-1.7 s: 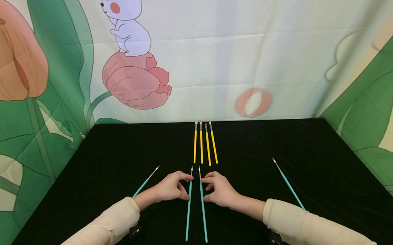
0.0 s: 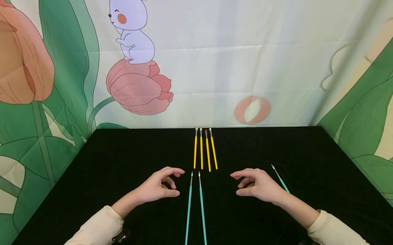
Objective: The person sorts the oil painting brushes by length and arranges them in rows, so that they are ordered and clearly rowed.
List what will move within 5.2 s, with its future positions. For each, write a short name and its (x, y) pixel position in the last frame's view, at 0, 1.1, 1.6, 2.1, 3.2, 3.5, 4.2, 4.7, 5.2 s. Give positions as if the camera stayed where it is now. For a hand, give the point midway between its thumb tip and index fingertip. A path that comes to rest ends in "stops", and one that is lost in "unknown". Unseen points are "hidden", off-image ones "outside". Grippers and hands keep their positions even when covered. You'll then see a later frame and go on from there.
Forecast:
long teal paintbrush: (133, 202) (133, 202) (133, 202) (133, 202) (135, 202) (135, 202) (139, 193) (147, 187) (153, 188)
long teal paintbrush: (287, 189) (287, 189) (287, 189) (287, 189) (293, 197) (295, 197) (293, 195) (289, 193) (288, 193)
left hand: (183, 177) (169, 179) (160, 181) (154, 183) (149, 187) (149, 185) (150, 174) (154, 170) (160, 171)
right hand: (231, 179) (251, 175) (259, 176) (266, 177) (276, 181) (278, 180) (278, 178) (276, 175) (274, 175)

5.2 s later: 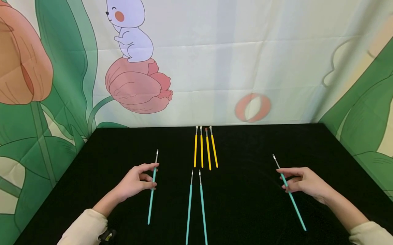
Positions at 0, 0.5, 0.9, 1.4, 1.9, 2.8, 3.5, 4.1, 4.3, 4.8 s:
long teal paintbrush: (153, 187) (158, 187) (165, 186) (172, 188) (178, 190) (193, 196) (204, 203) (212, 206) stops
long teal paintbrush: (289, 192) (287, 192) (285, 191) (283, 191) (282, 191) (277, 190) (272, 191) (262, 192) (257, 193) (244, 196)
left hand: (160, 170) (165, 169) (172, 169) (178, 170) (184, 171) (197, 176) (208, 184) (213, 186) stops
right hand: (275, 173) (274, 173) (272, 172) (270, 172) (269, 172) (265, 171) (260, 172) (251, 174) (246, 174) (235, 177)

